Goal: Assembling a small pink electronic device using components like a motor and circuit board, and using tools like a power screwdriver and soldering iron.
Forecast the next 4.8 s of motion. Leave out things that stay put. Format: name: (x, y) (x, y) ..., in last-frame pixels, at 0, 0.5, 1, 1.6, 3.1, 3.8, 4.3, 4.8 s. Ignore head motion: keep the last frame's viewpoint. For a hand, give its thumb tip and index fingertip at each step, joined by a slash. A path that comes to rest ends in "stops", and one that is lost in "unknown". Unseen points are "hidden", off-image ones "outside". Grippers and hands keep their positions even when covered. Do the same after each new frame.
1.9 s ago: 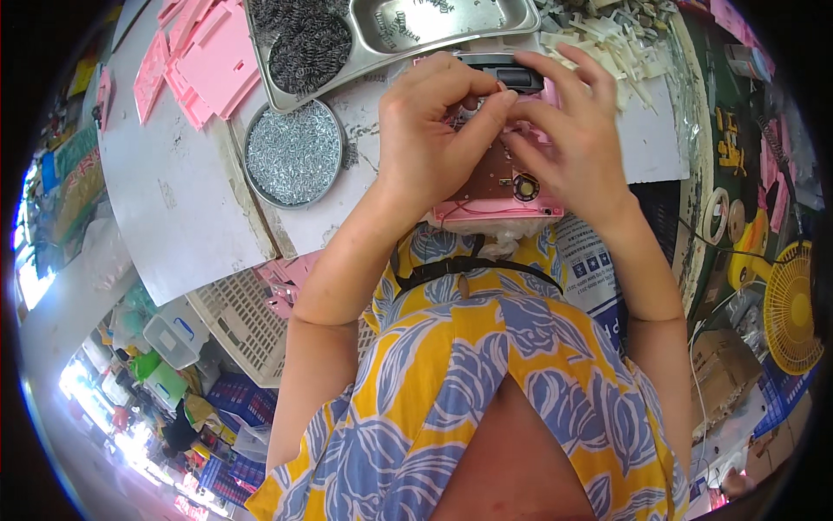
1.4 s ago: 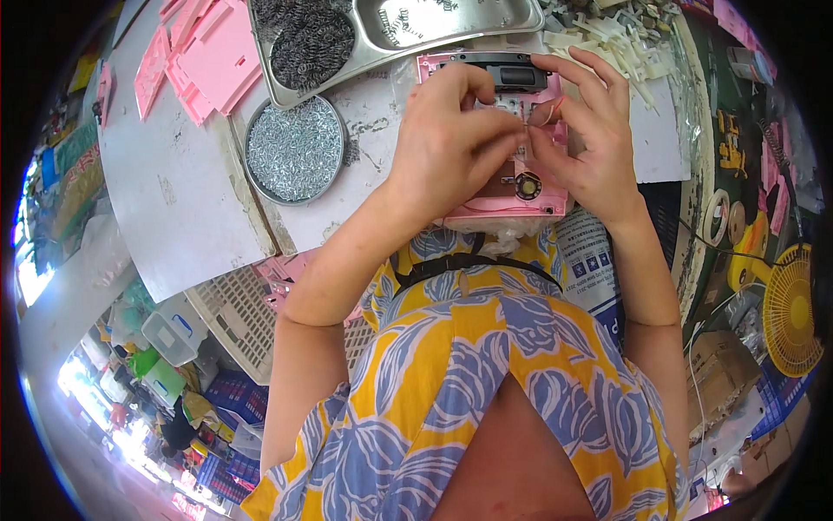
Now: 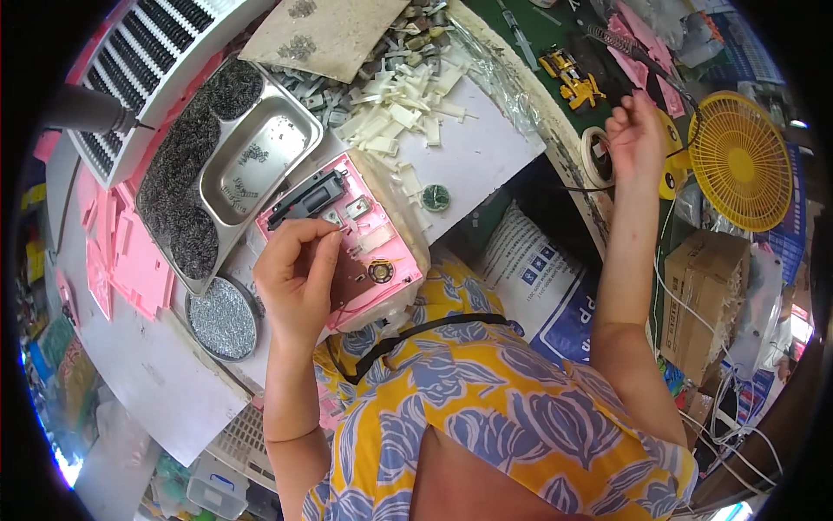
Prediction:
black soldering iron: (655, 66) (682, 116) (465, 216) (453, 224) (447, 207) (455, 210) (456, 208) (471, 201)
left hand: (328, 234)/(331, 230) (350, 221)/(343, 213) (359, 221)/(351, 212) (358, 220)/(351, 213) (360, 215)/(351, 213) (362, 214)/(350, 212) (360, 213)/(349, 210) (313, 271)/(285, 246)
right hand: (640, 95)/(642, 92) (694, 126)/(682, 126) (467, 219)/(476, 196) (457, 231)/(464, 208) (453, 215)/(458, 187) (465, 216)/(471, 192) (464, 217)/(472, 190) (478, 210)/(488, 182)

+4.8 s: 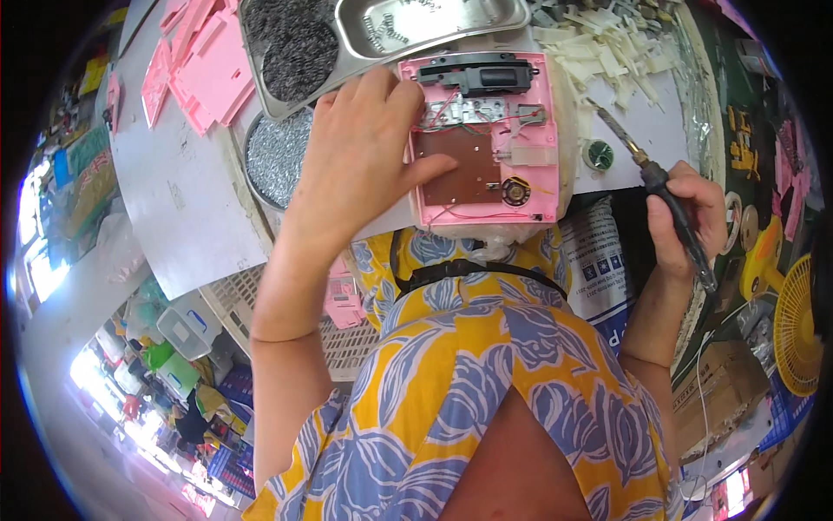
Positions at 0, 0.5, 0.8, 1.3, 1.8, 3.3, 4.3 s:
black soldering iron: (661, 190) (643, 135) (534, 53) (618, 124) (600, 166) stops
left hand: (441, 151)/(425, 106) (477, 110)/(475, 108) (487, 111)/(483, 105) (486, 110)/(472, 99) (478, 104)/(467, 98) (478, 103)/(467, 97) (478, 110)/(467, 99)
right hand: (646, 199)/(671, 183) (627, 154)/(650, 111) (503, 108)/(517, 25) (618, 153)/(625, 106) (599, 185)/(607, 156) stops

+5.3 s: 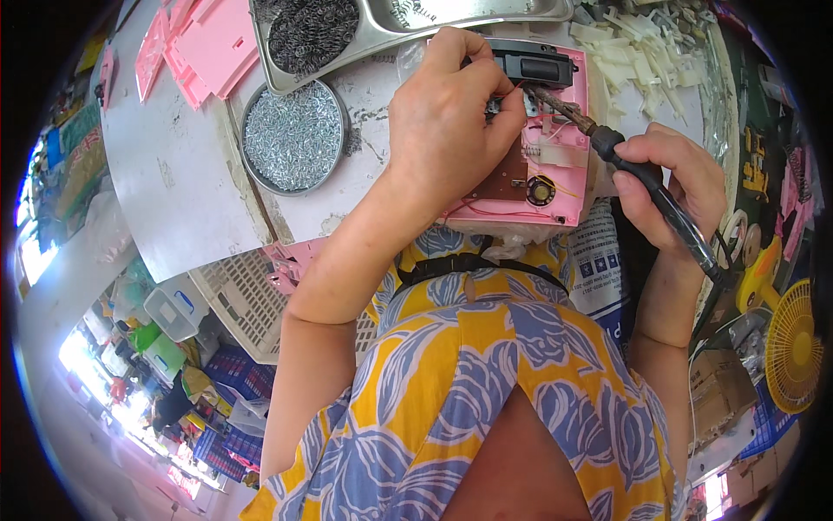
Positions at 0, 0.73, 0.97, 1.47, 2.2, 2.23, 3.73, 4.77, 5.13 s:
black soldering iron: (622, 156) (637, 171) (659, 185) (674, 193) (660, 141) (650, 136) (637, 241) (664, 256) (662, 253)
left hand: (512, 98)/(500, 95) (514, 96)/(500, 94) (511, 95)/(497, 93) (499, 92)/(486, 76) (539, 169)/(537, 160) (540, 168)/(539, 159) (538, 180)/(544, 167) (522, 180)/(538, 172) (528, 181)/(549, 177)
right hand: (614, 175)/(624, 147) (634, 192)/(647, 162) (657, 210)/(672, 179) (670, 216)/(685, 185) (609, 185)/(647, 145) (600, 179)/(636, 140) (644, 261)/(645, 234) (671, 283)/(675, 245) (670, 281)/(675, 245)

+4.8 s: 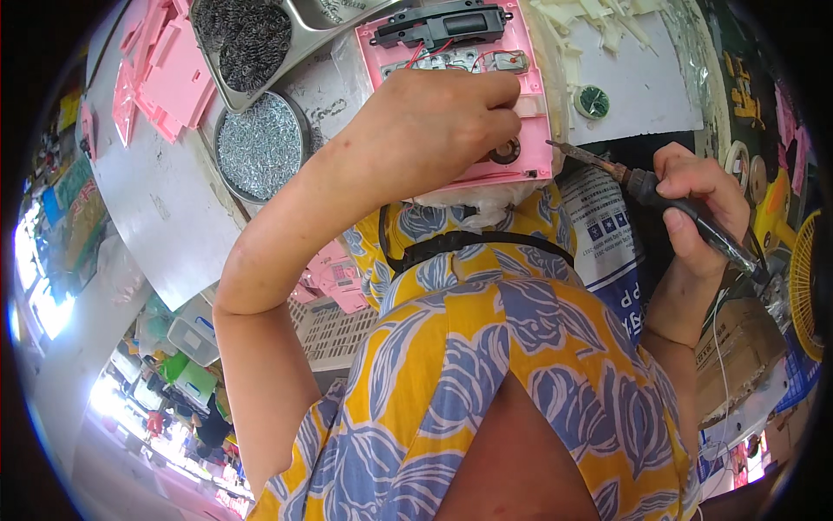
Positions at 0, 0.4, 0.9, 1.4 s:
black soldering iron: (656, 195) (653, 192) (637, 194) (626, 192)
right hand: (669, 224)/(666, 182) (667, 223)/(666, 182) (648, 221)/(645, 183) (636, 215)/(632, 183)

